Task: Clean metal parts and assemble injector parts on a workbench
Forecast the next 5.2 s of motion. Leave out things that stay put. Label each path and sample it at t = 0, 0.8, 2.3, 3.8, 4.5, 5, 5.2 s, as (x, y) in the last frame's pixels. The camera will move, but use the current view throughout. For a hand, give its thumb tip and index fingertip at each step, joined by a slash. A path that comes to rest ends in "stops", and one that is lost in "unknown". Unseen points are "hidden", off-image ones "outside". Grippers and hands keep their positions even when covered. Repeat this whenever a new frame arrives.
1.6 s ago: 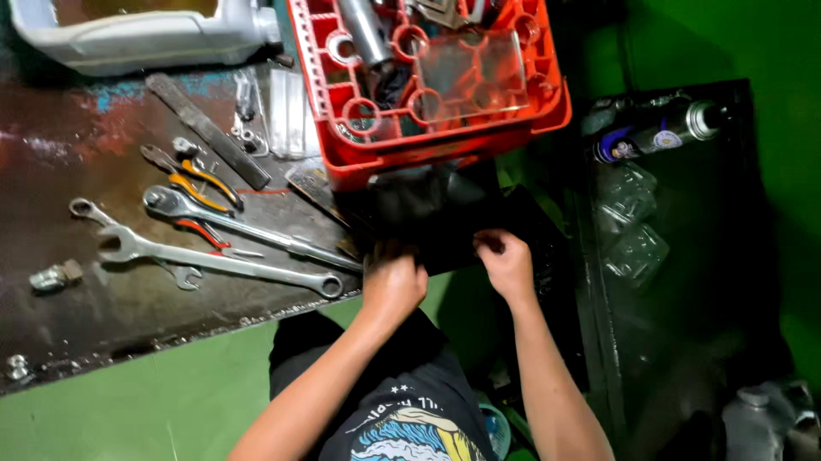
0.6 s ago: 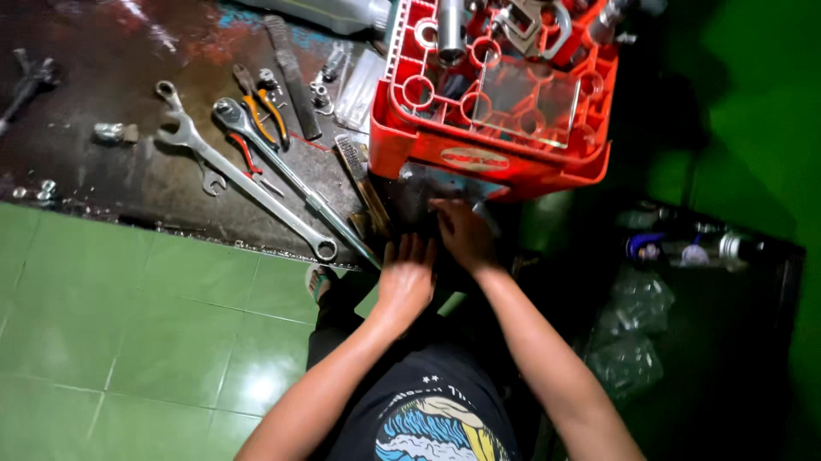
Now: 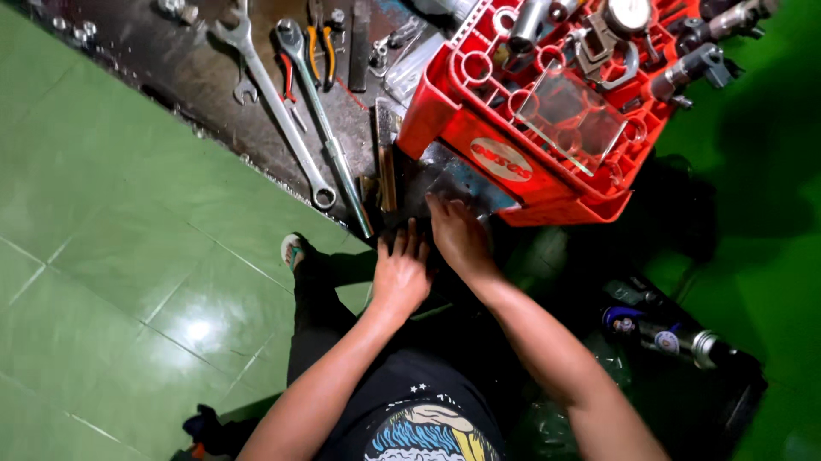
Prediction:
left hand: (436, 272)/(423, 235) (446, 279)/(427, 239) (445, 281)/(423, 240) (439, 284)/(419, 243) (441, 291)/(421, 242) (441, 284)/(421, 245) (359, 208)/(353, 214)
right hand: (434, 209)/(427, 197) (449, 210)/(445, 210) (438, 204)/(435, 202) (430, 201)/(435, 202) (434, 220)/(433, 225) (434, 228)/(432, 227) (439, 221)/(441, 223)

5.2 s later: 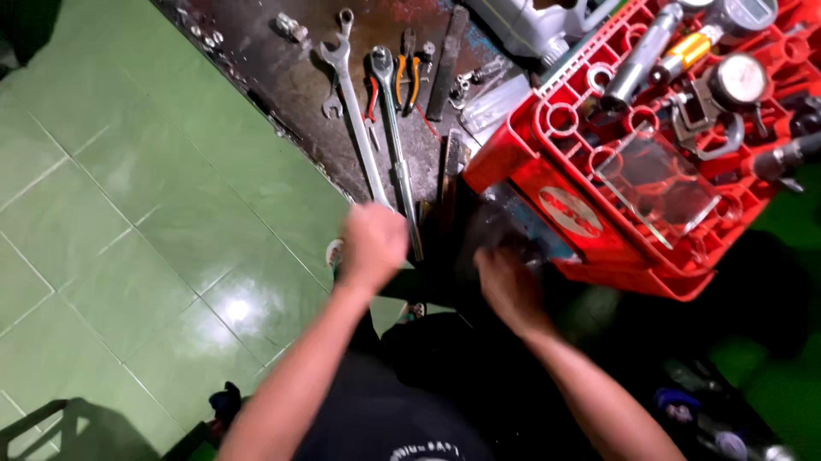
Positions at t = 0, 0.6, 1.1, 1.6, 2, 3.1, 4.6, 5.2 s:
left hand: (411, 232)/(404, 237) (321, 161)/(311, 155) (358, 161)/(363, 157) (354, 167)/(360, 158) (340, 165)/(346, 159) (464, 302)/(467, 274) (436, 295)/(448, 283) (418, 303)/(442, 295)
right hand: (487, 258)/(488, 260) (490, 247)/(491, 251) (471, 253)/(476, 260) (470, 257)/(472, 259) (469, 259)/(472, 262) (482, 256)/(484, 260) (469, 249)/(471, 255) (476, 249)/(475, 247)

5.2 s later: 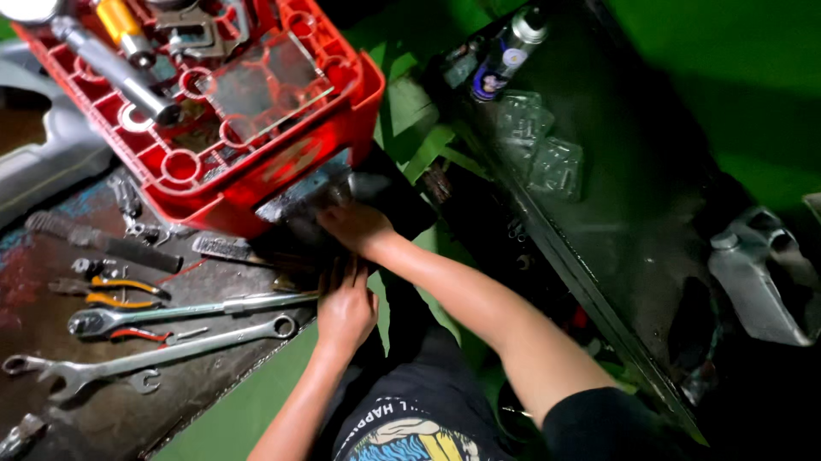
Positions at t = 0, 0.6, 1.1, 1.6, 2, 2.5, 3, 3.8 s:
left hand: (370, 292)/(366, 267) (379, 295)/(365, 265) (373, 299)/(365, 267) (355, 270)/(352, 263) (347, 276)/(334, 274) (349, 280)/(329, 252) (349, 265)/(312, 240) (352, 264)/(308, 228)
right hand: (324, 229)/(323, 227) (311, 238)/(325, 240) (331, 239)/(306, 228) (320, 239)/(313, 220) (305, 245)/(295, 220) (324, 247)/(316, 229) (311, 246)/(314, 241) (329, 230)/(332, 228)

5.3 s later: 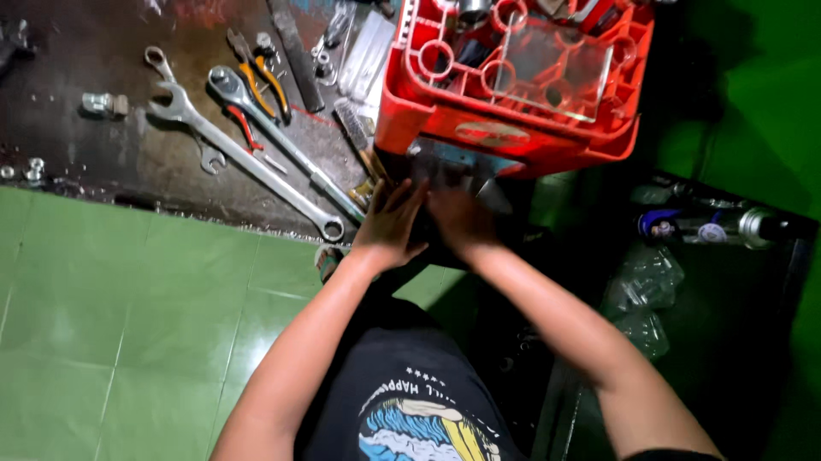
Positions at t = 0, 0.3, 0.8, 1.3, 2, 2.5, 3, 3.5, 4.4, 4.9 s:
small metal injector part: hidden hidden hidden hidden hidden (283, 150) hidden hidden hidden (88, 11)
left hand: (425, 252)/(426, 194) (426, 249)/(428, 190) (425, 247)/(426, 188) (427, 247)/(426, 190) (428, 252)/(432, 191) (170, 131)/(173, 125) outside (25, 6)/(42, 9) (30, 28)/(44, 31) (47, 45)/(62, 46)
right hand: (431, 216)/(432, 220) (433, 213)/(436, 213) (444, 213)/(445, 217) (437, 227)/(437, 223) (448, 249)/(447, 248) (286, 141)/(314, 143) outside outside outside outside

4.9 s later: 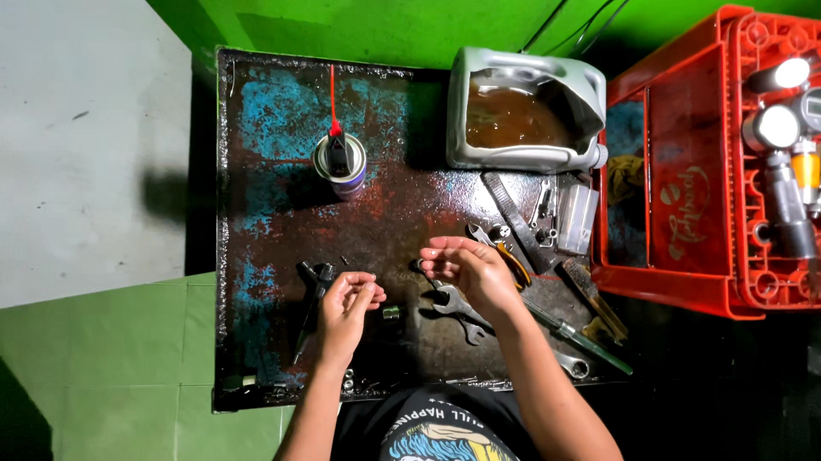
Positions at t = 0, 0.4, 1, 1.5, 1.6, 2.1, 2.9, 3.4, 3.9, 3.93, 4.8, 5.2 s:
small metal injector part: (422, 261) (432, 264) hidden hidden hidden hidden (542, 342) (664, 319) (652, 306) (650, 307) (657, 308) hidden
left hand: (372, 284)/(374, 278) (374, 285)/(376, 280) (356, 285)/(360, 282) (362, 286)/(364, 282) (366, 285)/(369, 282) (374, 310)/(375, 306) (496, 332)/(494, 326) (666, 358)/(655, 337) (659, 348)/(649, 302) stops
right hand: (446, 250)/(433, 242) (439, 256)/(437, 245) (512, 118)/(516, 117) (510, 113)/(507, 115) (521, 118)/(521, 118) (502, 232)/(499, 233) (550, 346)/(546, 333) (662, 319)/(661, 313) (648, 312)/(652, 307) (648, 313)/(651, 307) (655, 314)/(654, 307) (652, 324)/(648, 310)

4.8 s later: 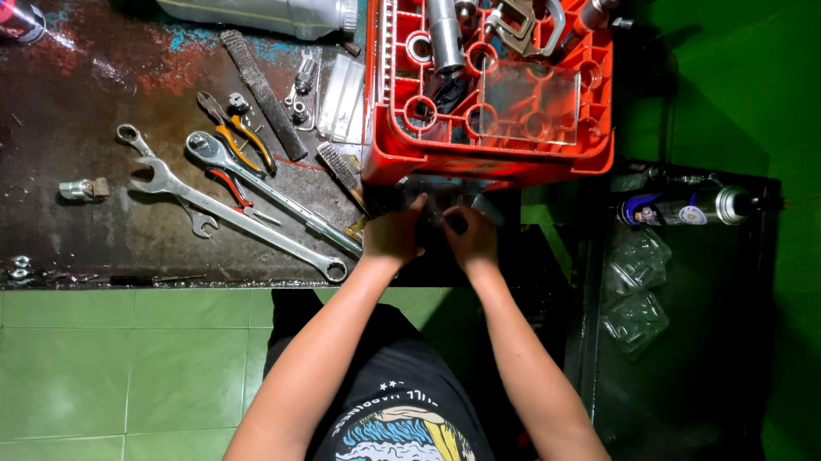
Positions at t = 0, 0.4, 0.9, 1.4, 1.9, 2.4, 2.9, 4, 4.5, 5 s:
left hand: (421, 252)/(421, 197) (423, 252)/(422, 196) (423, 250)/(422, 198) (423, 256)/(422, 204) (420, 256)/(420, 195) (420, 255)/(419, 194) (421, 252)/(420, 193) (424, 255)/(418, 209) (430, 262)/(415, 206) (431, 263)/(413, 212)
right hand: (441, 223)/(442, 215) (438, 233)/(435, 218) (436, 241)/(433, 224) (420, 211)/(425, 211) (432, 228)/(432, 226) (443, 223)/(441, 221) (437, 216)/(438, 222) (418, 201)/(425, 206) (434, 201)/(439, 203) (428, 206)/(432, 203)

